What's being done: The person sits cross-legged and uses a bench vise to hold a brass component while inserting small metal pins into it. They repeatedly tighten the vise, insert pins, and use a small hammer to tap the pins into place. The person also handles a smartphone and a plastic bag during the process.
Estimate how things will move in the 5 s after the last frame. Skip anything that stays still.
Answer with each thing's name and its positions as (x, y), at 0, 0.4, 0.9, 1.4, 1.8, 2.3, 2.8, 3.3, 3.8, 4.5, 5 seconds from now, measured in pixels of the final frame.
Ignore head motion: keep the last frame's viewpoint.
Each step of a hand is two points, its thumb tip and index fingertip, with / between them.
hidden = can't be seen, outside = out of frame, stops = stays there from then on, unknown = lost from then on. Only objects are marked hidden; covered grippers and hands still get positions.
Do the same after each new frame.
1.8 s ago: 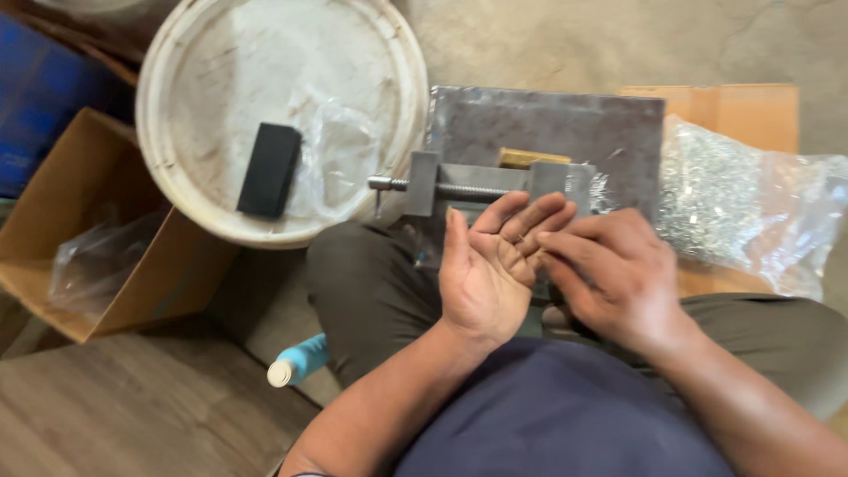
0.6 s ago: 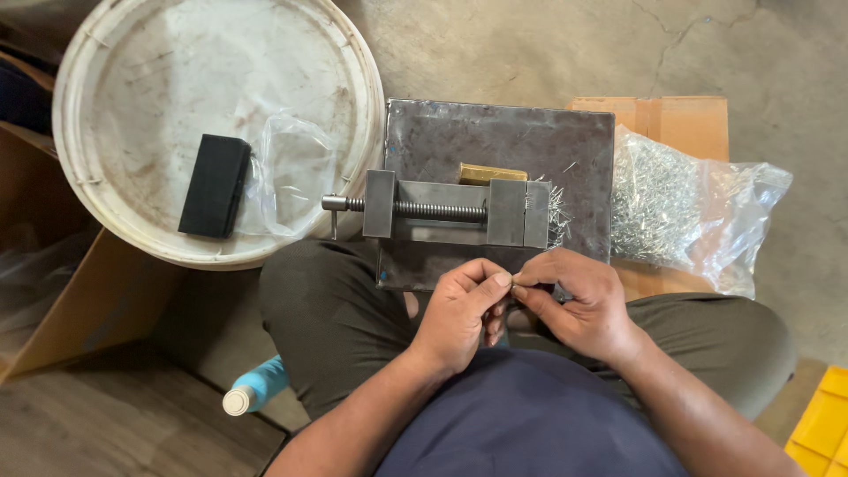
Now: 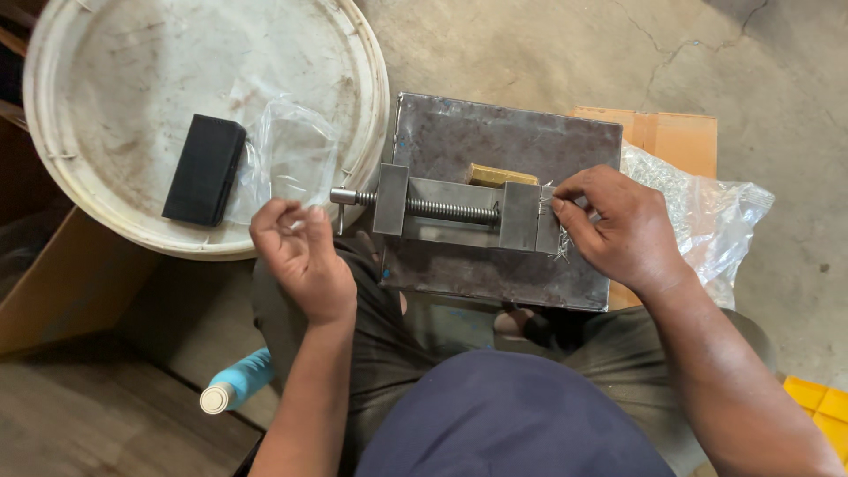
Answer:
steel vise screw handle: (344, 197) (347, 200) (349, 202) (354, 191) (370, 194) stops
small metal pin: hidden hidden hidden hidden hidden (573, 261) (550, 293) (539, 266) (536, 269) (596, 242) (572, 195)
left hand: (319, 211)/(288, 200) (349, 207)/(323, 190) (352, 205)/(339, 190) (354, 223)/(332, 202) (395, 281)/(380, 262) (570, 290)/(558, 258) (541, 278)/(542, 300) (521, 256)/(536, 277) (537, 278)/(548, 277) (539, 284)/(535, 287) (541, 290)/(537, 294)
right hand: (558, 202)/(560, 195) (548, 212)/(550, 200) (610, 210)/(610, 198) (576, 257)/(579, 242) (573, 256)/(575, 251) (580, 267)/(578, 262) (560, 301)/(561, 291) (552, 272)/(550, 269) (549, 274)/(549, 270) (606, 252)/(612, 244) (581, 200)/(585, 195)

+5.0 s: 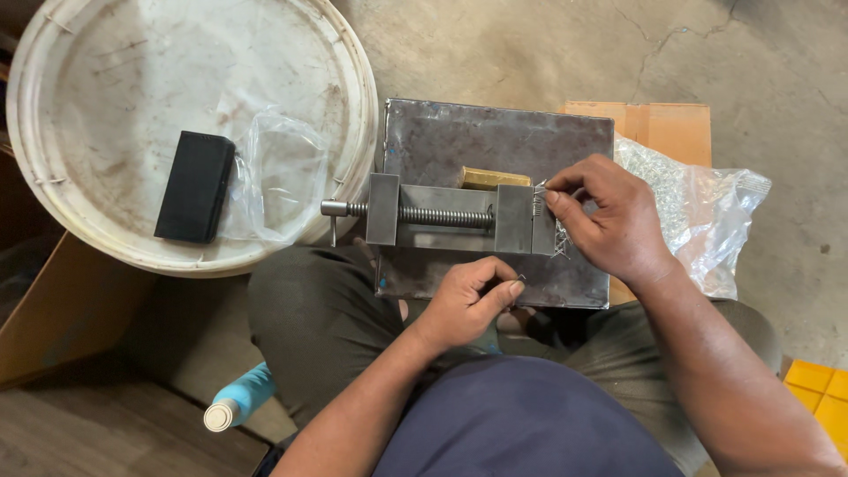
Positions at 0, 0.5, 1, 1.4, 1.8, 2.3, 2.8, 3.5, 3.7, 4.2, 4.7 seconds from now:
small metal pin: (521, 278) (519, 276) (519, 283) (542, 190) (538, 186) (535, 192) hidden hidden hidden hidden hidden
small metal pin: (562, 163) (562, 163) (562, 163) (562, 163) (562, 163) (562, 163) (562, 163) (577, 170) (565, 200) (529, 292) (535, 299)
left hand: (518, 286)/(515, 290) (517, 285)/(514, 288) (519, 287)/(516, 283) (523, 294)/(515, 278) (522, 296)/(518, 281) (526, 296)/(520, 279) (529, 293)/(521, 280) (535, 303)/(523, 294) (533, 306)/(521, 293) (530, 309)/(531, 302) (529, 310)/(527, 312)
right hand: (551, 194)/(555, 188) (552, 201)/(547, 187) (527, 286)/(529, 276) (557, 195)/(559, 188) (551, 192)/(553, 185) (549, 198)/(545, 184) (597, 188)/(597, 177) (584, 169)/(588, 165) (616, 193)/(621, 191) (538, 290)/(542, 281) (545, 304)/(548, 295)

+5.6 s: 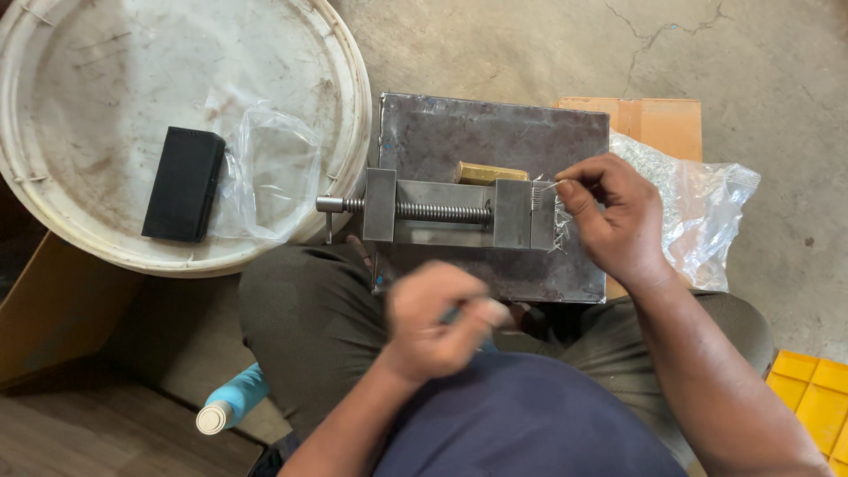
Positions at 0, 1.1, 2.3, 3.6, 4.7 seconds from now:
small metal pin: (549, 186) (558, 181) (567, 193) (553, 171) (537, 178)
left hand: (487, 304)/(471, 296) (321, 223)/(329, 233) (319, 190)/(330, 172) (337, 212)/(323, 183) (318, 209)/(297, 184)
right hand: (563, 183)/(567, 181) (568, 180)/(573, 179) (581, 190)/(588, 183) (561, 167)/(565, 165) (545, 180)/(551, 173)

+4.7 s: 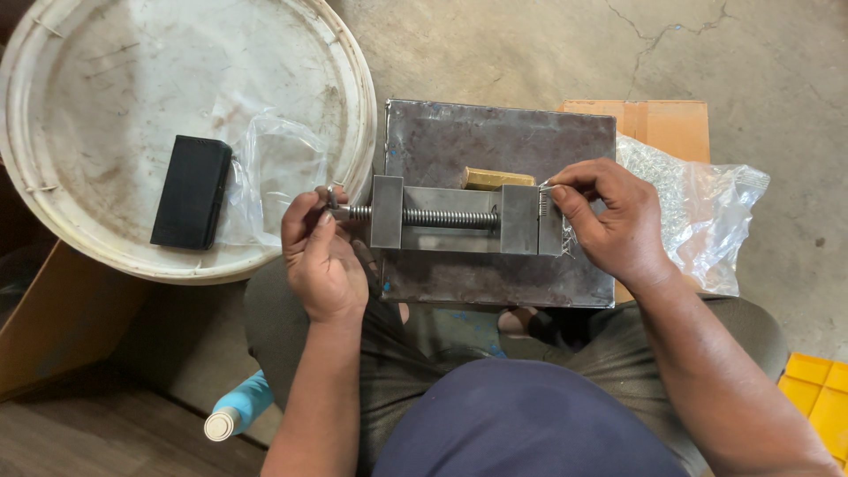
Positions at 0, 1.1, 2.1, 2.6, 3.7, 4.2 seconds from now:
small metal pin: hidden hidden hidden (567, 205) hidden (555, 267)
left hand: (329, 218)/(309, 194) (333, 223)/(310, 212) (313, 220)/(335, 206) (363, 286)/(356, 261) (552, 300)/(540, 298) (553, 273)/(544, 277)
right hand: (555, 189)/(561, 182) (554, 195)/(556, 187) (580, 209)/(580, 196) (574, 209)/(580, 204) (544, 278)/(543, 271) (567, 265)/(558, 248)

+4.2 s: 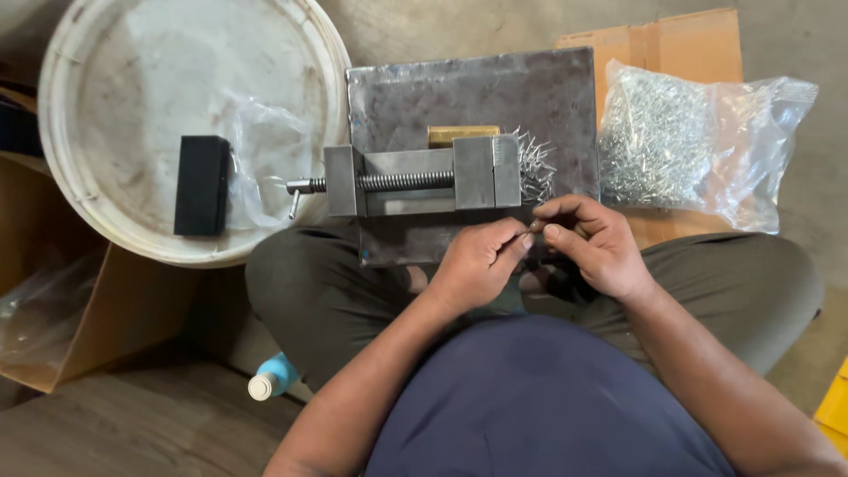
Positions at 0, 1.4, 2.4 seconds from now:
small metal pin: (535, 231) (509, 139) hidden
left hand: (529, 238)/(522, 242) (539, 268)/(538, 251) (541, 268)/(539, 252)
right hand: (551, 227)/(541, 211) (520, 138)/(524, 133) (570, 142)/(565, 131)

